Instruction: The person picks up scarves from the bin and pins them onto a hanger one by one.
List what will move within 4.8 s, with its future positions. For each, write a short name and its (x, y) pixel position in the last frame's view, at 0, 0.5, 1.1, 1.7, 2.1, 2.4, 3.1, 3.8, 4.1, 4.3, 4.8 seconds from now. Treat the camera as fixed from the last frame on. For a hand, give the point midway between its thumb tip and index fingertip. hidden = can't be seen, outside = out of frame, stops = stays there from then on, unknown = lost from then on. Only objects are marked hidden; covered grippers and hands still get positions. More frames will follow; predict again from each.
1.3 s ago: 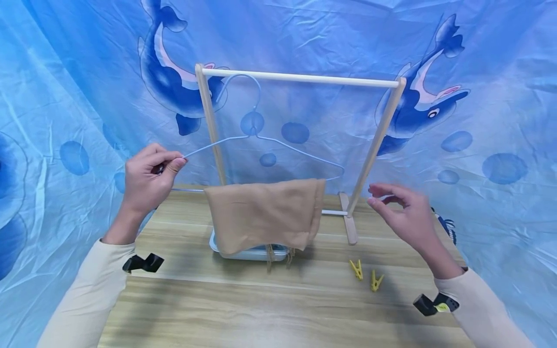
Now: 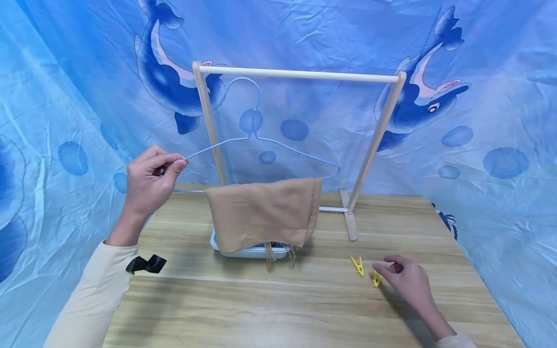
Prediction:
light blue wire hanger: (252, 137) (254, 139) (256, 140) (258, 139) (259, 139) (261, 139) (262, 141) (264, 139) (266, 140) stops
tan folded scarf: (264, 216) (264, 217) (267, 217) (270, 217) (271, 217) (272, 216) (273, 219) stops
yellow clothespin: (376, 278) (375, 279) (378, 272) (374, 239) (368, 218) (353, 204) (295, 176) (247, 171) (236, 174) (230, 178) (227, 182)
left hand: (178, 161) (178, 162) (181, 163) (183, 164) (185, 164) (185, 164) (189, 165) (191, 164) stops
right hand: (375, 265) (372, 270) (372, 271) (369, 238) (364, 219) (351, 205) (290, 175) (243, 169) (230, 171) (224, 174) (220, 178)

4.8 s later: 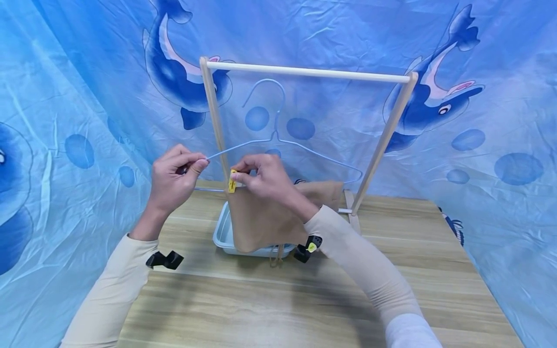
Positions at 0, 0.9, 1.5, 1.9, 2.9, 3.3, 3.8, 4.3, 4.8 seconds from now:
yellow clothespin: (361, 269) (361, 269) (361, 269) (361, 269) (361, 269) (361, 269) (363, 268) (360, 264) (361, 257)
right hand: (226, 176) (218, 179) (232, 173) (273, 178) (343, 230) (351, 249) (354, 258) (351, 261) (351, 255)

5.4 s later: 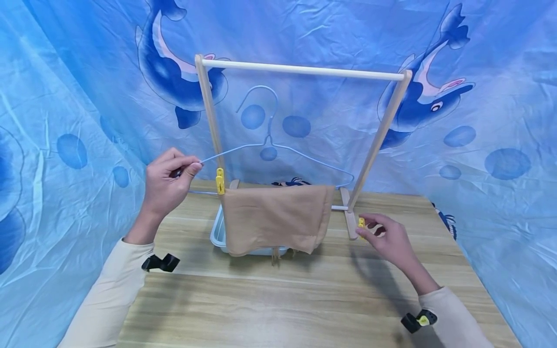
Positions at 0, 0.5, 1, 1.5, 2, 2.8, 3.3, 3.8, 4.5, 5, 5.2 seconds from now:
yellow clothespin: (361, 223) (363, 200) (359, 182) (344, 182) (335, 183) (335, 180) (337, 184) (337, 185) (336, 184) (341, 185) (343, 185)
right hand: (356, 224) (363, 198) (360, 182) (346, 181) (336, 181) (333, 180) (342, 166) (322, 156) (314, 165) (318, 165) (322, 163)

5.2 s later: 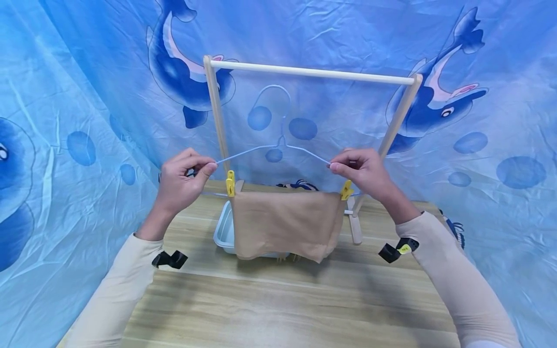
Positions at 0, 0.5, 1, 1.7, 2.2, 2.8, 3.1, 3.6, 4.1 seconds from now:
light blue wire hanger: (282, 145) (288, 146) (316, 136) (347, 120) (362, 104) (362, 78) (353, 78) (341, 90) (333, 104)
tan folded scarf: (287, 225) (294, 225) (315, 220) (339, 213) (354, 199) (354, 182) (345, 177) (337, 174) (328, 180)
yellow clothespin: (231, 184) (238, 184) (260, 172) (286, 156) (303, 139) (304, 117) (301, 115) (299, 117) (295, 127)
yellow clothespin: (347, 190) (355, 192) (380, 192) (411, 187) (425, 177) (425, 156) (411, 152) (388, 156) (376, 165)
left hand: (209, 166) (215, 165) (201, 145) (214, 144) (220, 144) stops
right hand: (327, 167) (336, 168) (364, 165) (396, 153) (412, 137) (412, 111) (398, 108) (376, 118) (365, 131)

